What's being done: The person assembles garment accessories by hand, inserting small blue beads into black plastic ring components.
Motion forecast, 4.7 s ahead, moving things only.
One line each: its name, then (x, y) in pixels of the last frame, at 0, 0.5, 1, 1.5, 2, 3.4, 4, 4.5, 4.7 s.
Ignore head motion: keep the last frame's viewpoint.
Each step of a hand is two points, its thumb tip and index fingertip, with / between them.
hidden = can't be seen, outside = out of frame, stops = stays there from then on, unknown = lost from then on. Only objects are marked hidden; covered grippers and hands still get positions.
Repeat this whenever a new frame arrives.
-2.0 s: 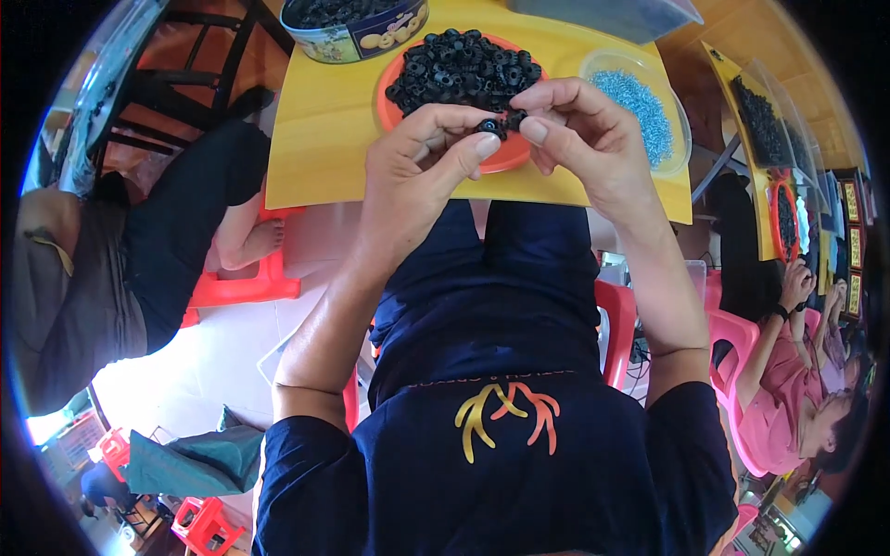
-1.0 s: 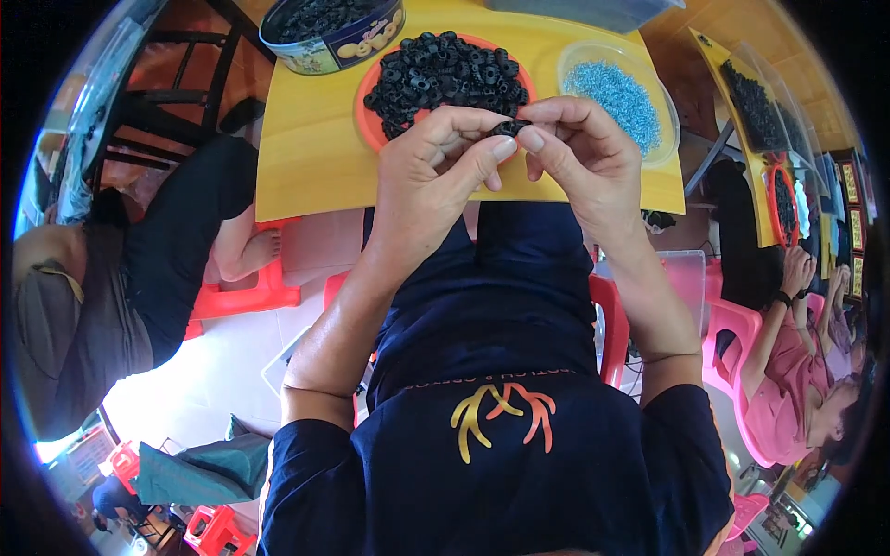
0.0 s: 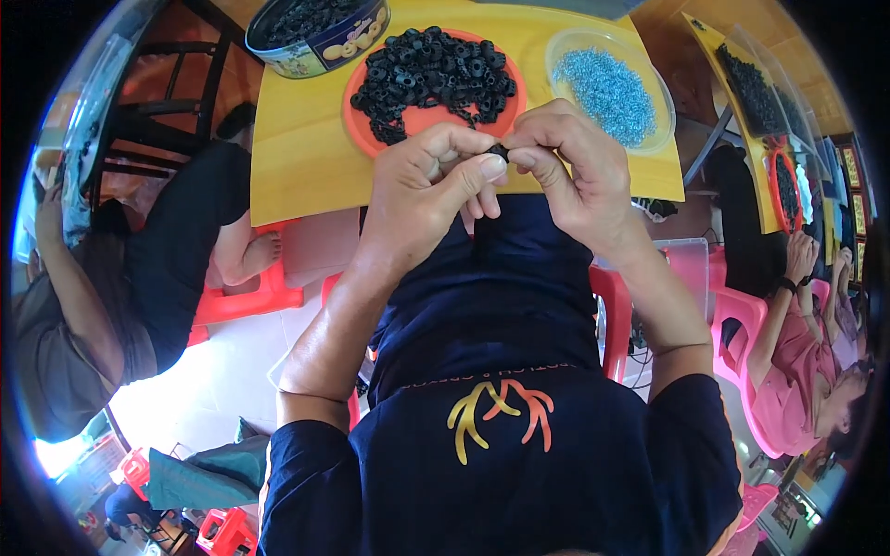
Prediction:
black plastic ring: (498, 152) (520, 147) (522, 153) (525, 142) (525, 154) (483, 158) (500, 159) hidden hidden
small black plastic insert: (527, 135) (537, 145) (535, 152) (537, 134) hidden hidden hidden hidden hidden
left hand: (492, 154)/(496, 150) (512, 159)/(516, 144) (516, 160)/(518, 152) (521, 156)/(522, 140) (520, 165)/(523, 151) (482, 166)/(484, 154) (487, 169)/(487, 160) (489, 175)/(494, 165) (437, 107)/(450, 89)
right hand: (522, 144)/(526, 138) (545, 158)/(538, 136) (543, 161)/(538, 146) (557, 138)/(543, 122) (553, 151)/(543, 137) (505, 156)/(493, 145) (508, 164)/(520, 150) (507, 171)/(522, 169) (516, 137)/(519, 123)

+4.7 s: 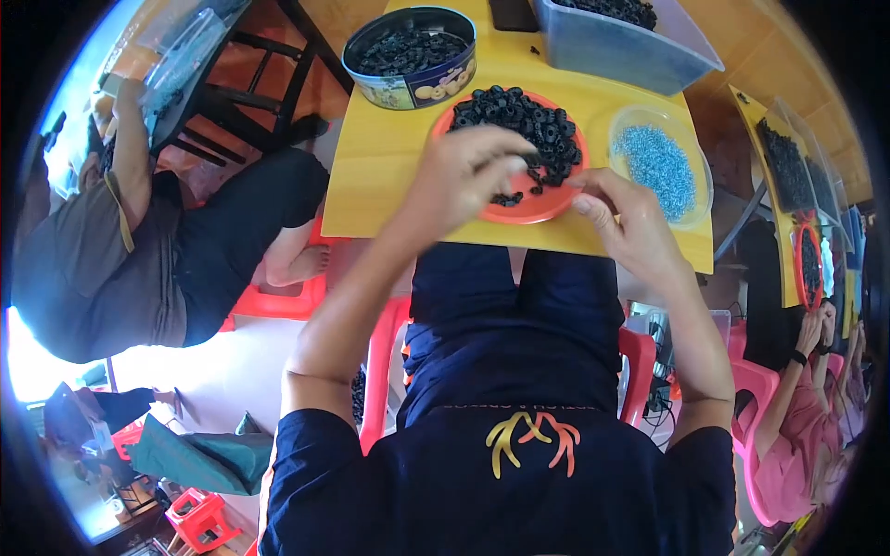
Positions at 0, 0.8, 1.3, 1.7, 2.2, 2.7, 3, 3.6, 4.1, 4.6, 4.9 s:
black plastic ring: hidden hidden (566, 139) (562, 113) hidden hidden hidden hidden hidden hidden hidden
left hand: (515, 163)/(527, 148) (511, 129)/(510, 115) (551, 152)/(549, 135) (559, 128)/(556, 114) (559, 152)/(568, 140) (419, 24)/(415, 10) (506, 140)/(510, 130) (537, 177)/(536, 166) (532, 185)/(529, 172) (526, 183)/(534, 173) (548, 182)/(552, 166)
right hand: (577, 200)/(580, 187) (585, 179)/(585, 172) (574, 120)/(571, 159) (586, 93)/(578, 139) (583, 137)/(577, 153) (602, 139)/(600, 143) (609, 164)/(615, 163) (629, 185)/(633, 180) (622, 201)/(626, 199) (614, 213)/(619, 209) (620, 216)/(625, 212)

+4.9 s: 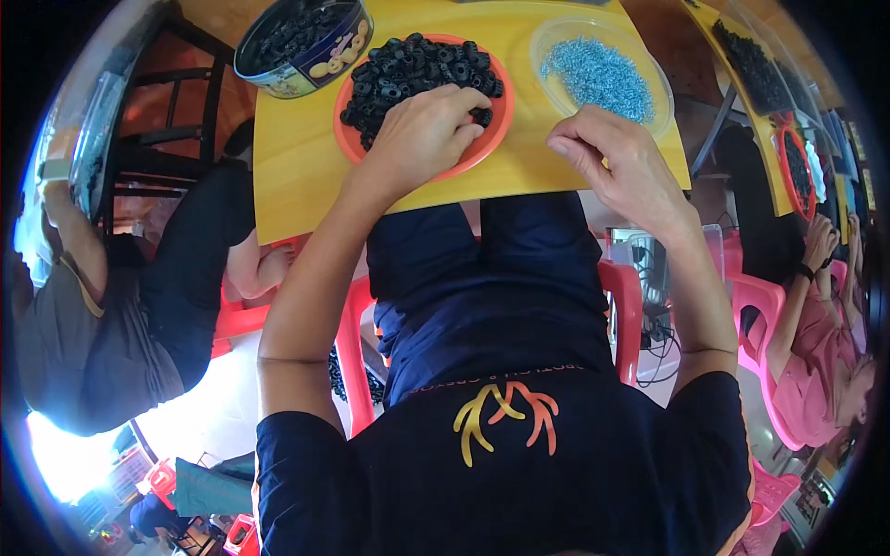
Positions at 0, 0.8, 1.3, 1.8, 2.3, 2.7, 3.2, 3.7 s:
black plastic ring: (481, 117) (476, 131) (452, 141) (407, 118) (423, 111) (435, 112) (460, 127) (499, 125)
left hand: (473, 126)/(475, 107) (456, 130)/(479, 118) (447, 138)/(460, 127) (406, 128)/(414, 107) (421, 117)/(433, 97) (434, 122)/(439, 101) (459, 140)/(465, 113) (503, 139)/(506, 115)
right hand: (560, 146)/(566, 140) (578, 78)/(574, 70) (595, 63)/(591, 57) (605, 99)/(602, 92) (607, 99)/(605, 89) (603, 119)/(603, 112) (617, 102)/(613, 96) (614, 92)/(605, 78)

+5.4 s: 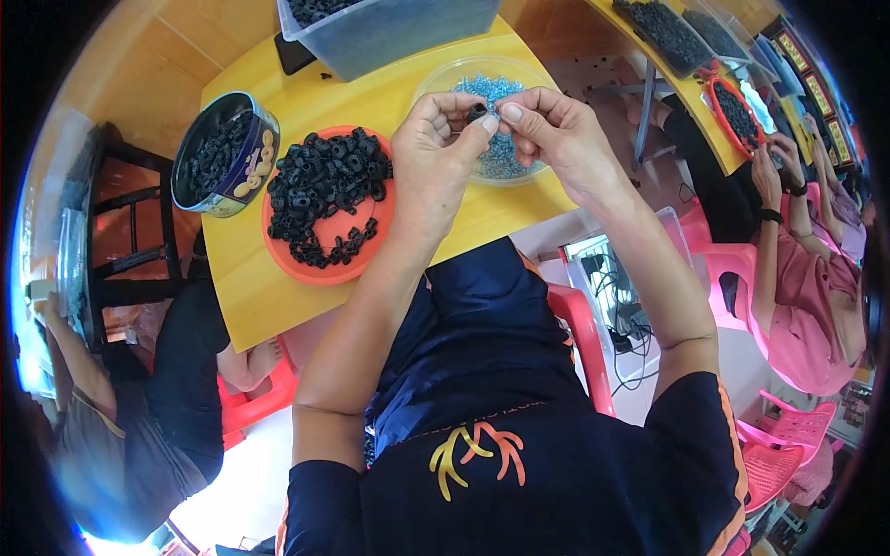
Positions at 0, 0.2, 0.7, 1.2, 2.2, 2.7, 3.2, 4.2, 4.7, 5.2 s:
black plastic ring: (477, 114) (477, 112) (472, 111) (476, 114) hidden hidden (454, 122) (361, 190) (350, 241) (384, 320)
small blue bead: (495, 110) (496, 108) (502, 108) (503, 108) (495, 121) (496, 113) (524, 93) (389, 188) (355, 230) hidden
left hand: (494, 120)/(481, 101) (494, 118)/(480, 98) (497, 119)/(483, 101) (504, 123)/(486, 101) (496, 130)/(490, 103) (486, 117)/(487, 109) (453, 97)/(463, 78) (343, 196)/(354, 163) (337, 253)/(327, 208) (379, 323)/(382, 299)
right hand: (507, 109)/(498, 112) (504, 106)/(499, 120) (510, 113)/(510, 101) (514, 111)/(502, 113) (508, 116)/(504, 124) (509, 111)/(500, 109) (533, 88)/(526, 88) (404, 182)/(397, 170) (366, 232)/(363, 221) (398, 321)/(394, 309)

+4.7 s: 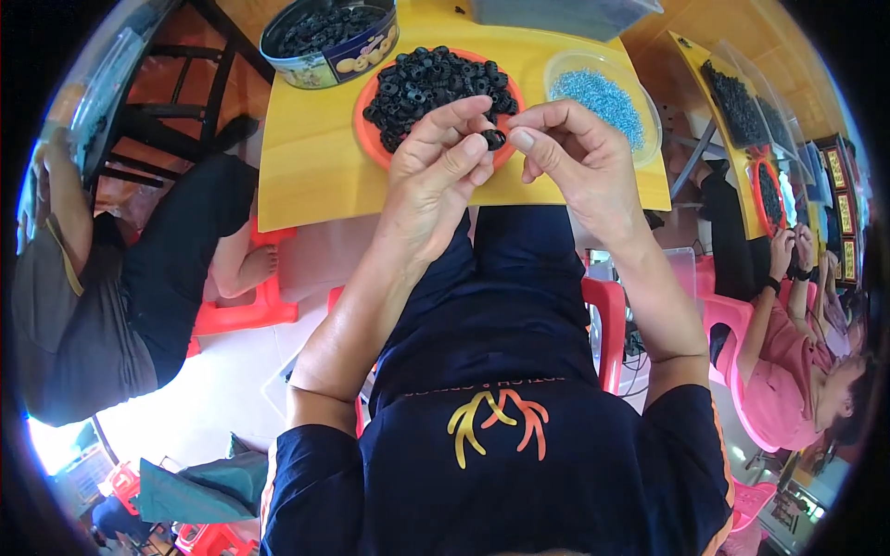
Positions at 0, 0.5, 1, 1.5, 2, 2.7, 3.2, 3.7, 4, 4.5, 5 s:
black plastic ring: (492, 139) (476, 232) (475, 254) (453, 228) (441, 216) (442, 215) (427, 206) (442, 143) (482, 128) (515, 118) (538, 136)
small black plastic insert: hidden hidden hidden hidden hidden hidden hidden (473, 139) (499, 126) (533, 118) (558, 135)
left hand: (477, 143)/(480, 102) (470, 233)/(477, 213) (470, 257)/(477, 240) (444, 233)/(448, 216) (430, 223)/(435, 207) (429, 220)/(438, 200) (416, 217)/(426, 194) (424, 156)/(438, 130) (473, 141)/(478, 116) (517, 126)/(512, 105) (535, 147)/(527, 124)
right hand: (521, 135)/(514, 127) (496, 235)/(497, 223) (488, 254)/(496, 249) (491, 143)/(485, 134) (489, 137)/(488, 129) (472, 138)/(488, 128) (474, 137)/(484, 119) (483, 149)/(468, 132) (518, 133)/(503, 111) (549, 129)/(547, 109) (572, 147)/(568, 126)

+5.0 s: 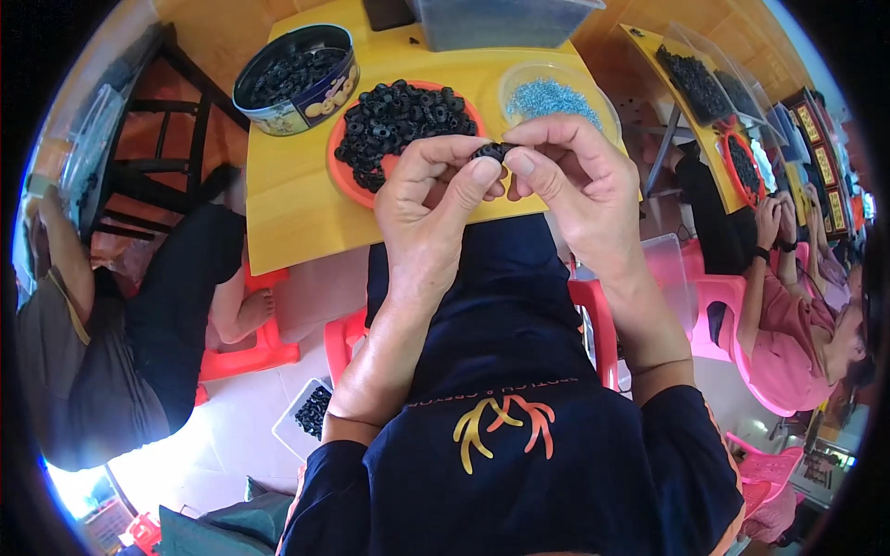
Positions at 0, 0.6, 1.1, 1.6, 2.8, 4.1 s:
black plastic ring: (488, 153) (495, 179) (461, 145) (475, 154) hidden hidden
small black plastic insert: (506, 149) (487, 144) (474, 141) hidden hidden hidden
left hand: (486, 164)/(477, 144) (495, 187)/(488, 167) (458, 151)/(458, 139) (472, 163)/(471, 148) (400, 139)/(400, 131) (422, 159)/(414, 148)
right hand: (521, 157)/(514, 138) (516, 176)/(523, 169) (484, 141)/(478, 141) (484, 157)/(504, 155) (508, 136)/(517, 134) (588, 109)/(587, 103)

